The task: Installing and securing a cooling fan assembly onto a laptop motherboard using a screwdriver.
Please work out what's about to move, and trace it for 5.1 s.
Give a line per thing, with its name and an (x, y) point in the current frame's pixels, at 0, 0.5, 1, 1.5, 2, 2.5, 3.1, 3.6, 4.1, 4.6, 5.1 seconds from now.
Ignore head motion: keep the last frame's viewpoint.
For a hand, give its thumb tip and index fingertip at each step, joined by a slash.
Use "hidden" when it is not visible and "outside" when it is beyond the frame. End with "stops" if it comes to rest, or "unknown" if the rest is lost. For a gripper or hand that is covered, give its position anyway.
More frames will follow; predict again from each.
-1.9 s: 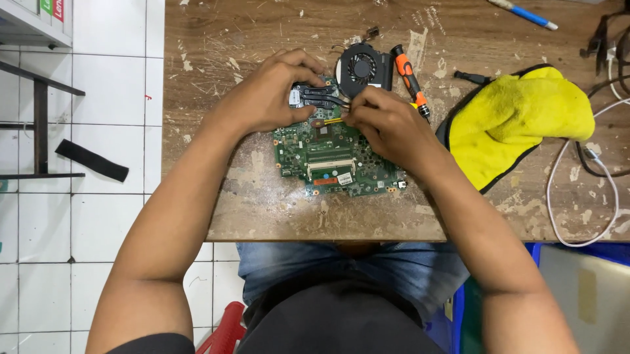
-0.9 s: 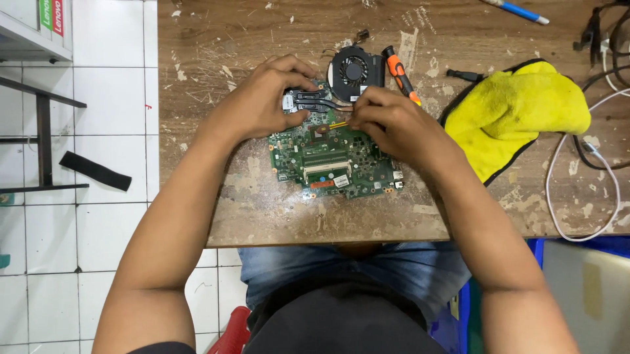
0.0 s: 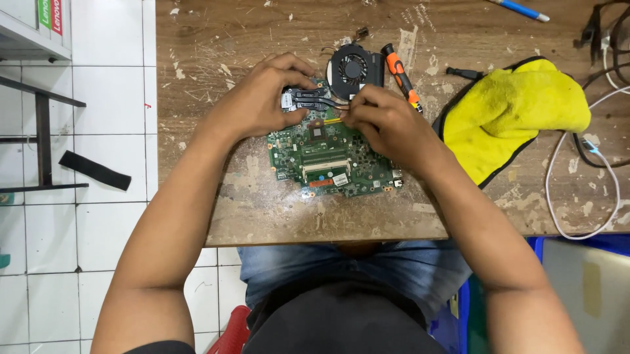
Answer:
small yellow-handled brush: (341, 120) (335, 130) (332, 133) (344, 130) (345, 133) (338, 121) (339, 122) (340, 121) (341, 128) (334, 132) (346, 127)
right hand: (349, 121)/(348, 125) (344, 129)/(341, 133) (341, 133)/(336, 136) (353, 130)/(347, 132) (353, 133)/(348, 136) (346, 120)/(347, 124) (349, 121)/(349, 127) (350, 119)/(350, 125) (353, 127)/(349, 131) (341, 135)/(340, 136) (356, 128)/(352, 129)

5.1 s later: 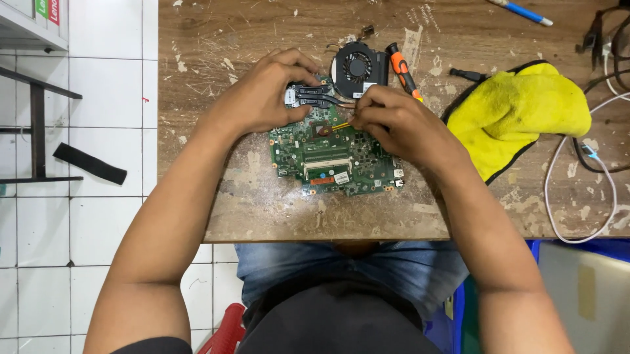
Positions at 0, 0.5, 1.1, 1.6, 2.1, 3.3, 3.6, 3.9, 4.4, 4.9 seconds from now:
small yellow-handled brush: (349, 124) (346, 120) (343, 119) (347, 120) (345, 119) (348, 128) (350, 132) (341, 131) (337, 124) (343, 125)
right hand: (359, 125)/(356, 127) (354, 121)/(355, 123) (350, 121)/(350, 122) (357, 123)/(354, 126) (353, 122)/(353, 125) (357, 130)/(353, 133) (356, 130)/(353, 133) (348, 132)/(344, 135) (347, 122)/(343, 127) (353, 124)/(350, 129)

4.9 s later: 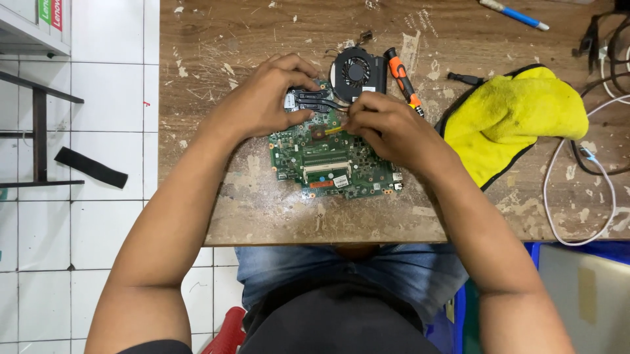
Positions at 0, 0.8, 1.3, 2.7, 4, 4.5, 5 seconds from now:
right hand: (352, 128)/(349, 133) (349, 127)/(347, 131) (352, 124)/(351, 127) (356, 128)/(354, 130) (346, 127)/(344, 129) (351, 137)/(347, 137) (352, 141)/(346, 139)

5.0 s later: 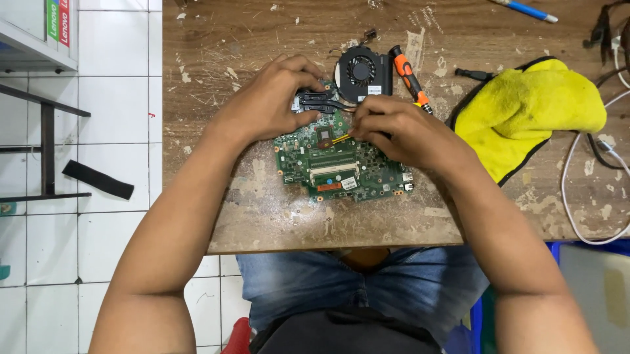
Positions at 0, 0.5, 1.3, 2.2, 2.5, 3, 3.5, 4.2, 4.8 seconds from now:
black cooling fan with heatsink: (356, 77) (356, 77) (356, 77) (357, 77) (355, 77) (356, 77) (362, 80) (364, 104) (364, 109)
small yellow-handled brush: (349, 136) (351, 130) (355, 125) (357, 130) (346, 133) (370, 117) (407, 85) (403, 95) (402, 95)
left hand: (318, 122)/(322, 95) (317, 123)/(321, 94) (318, 121)/(321, 93) (318, 122)/(321, 93) (318, 121)/(321, 94) (321, 119)/(324, 91) (327, 126)/(325, 97) (331, 152)/(326, 125) (329, 156)/(323, 133)
right hand: (358, 141)/(352, 139) (359, 131)/(358, 131) (362, 130)/(362, 129) (365, 132)/(360, 133) (356, 134)/(352, 137) (365, 131)/(364, 110) (397, 86)/(399, 57) (386, 95)/(390, 76) (383, 97)/(390, 81)

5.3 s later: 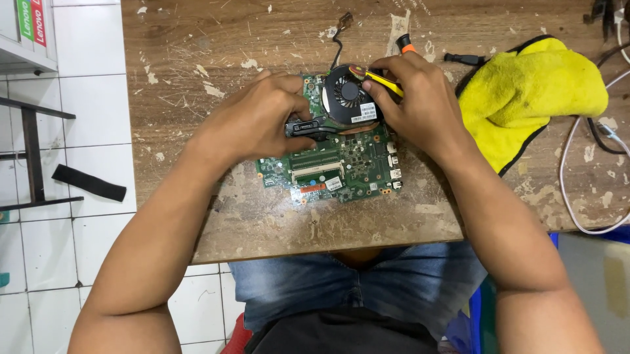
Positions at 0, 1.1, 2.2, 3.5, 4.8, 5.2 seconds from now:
black cooling fan with heatsink: (346, 98) (344, 101) (345, 101) (340, 105) (336, 110) (336, 109)
small yellow-handled brush: (386, 83) (385, 83) (388, 59) (405, 69) stops
left hand: (314, 148)/(305, 124) (311, 154)/(302, 129) (318, 106)/(305, 97) (311, 96)/(311, 81) stops
right hand: (368, 84)/(374, 66) (362, 91)/(373, 67) (388, 67)/(386, 53) (324, 88)/(324, 83) (320, 94)/(326, 88) (317, 95)/(323, 89)

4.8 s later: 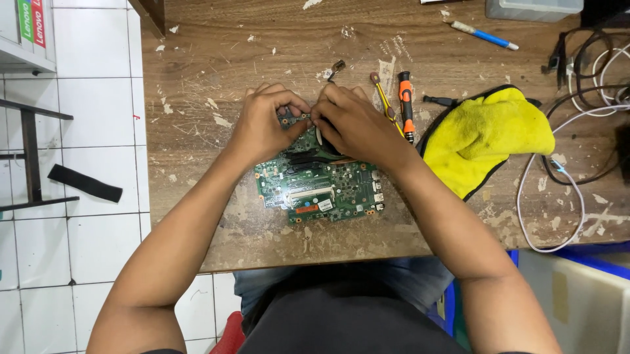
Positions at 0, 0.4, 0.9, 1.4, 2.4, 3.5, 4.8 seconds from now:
black cooling fan with heatsink: (329, 141) (329, 140) (328, 139) (328, 137) (334, 138) (340, 134) (336, 118)
green laptop motherboard: (315, 182) (316, 182) (315, 182) (315, 180) (315, 180) (316, 179) (314, 164)
left hand: (305, 124)/(307, 114) (305, 125)/(306, 113) (306, 126)/(308, 112) (306, 126)/(307, 109) (308, 124)/(310, 105) (317, 123)/(314, 112) (303, 106)/(303, 100)
right hand: (315, 127)/(321, 122) (313, 127)/(318, 123) (314, 129)/(319, 126) (313, 126)/(318, 125) (323, 119)/(322, 112) (379, 102)/(377, 103) (349, 139)/(345, 101)

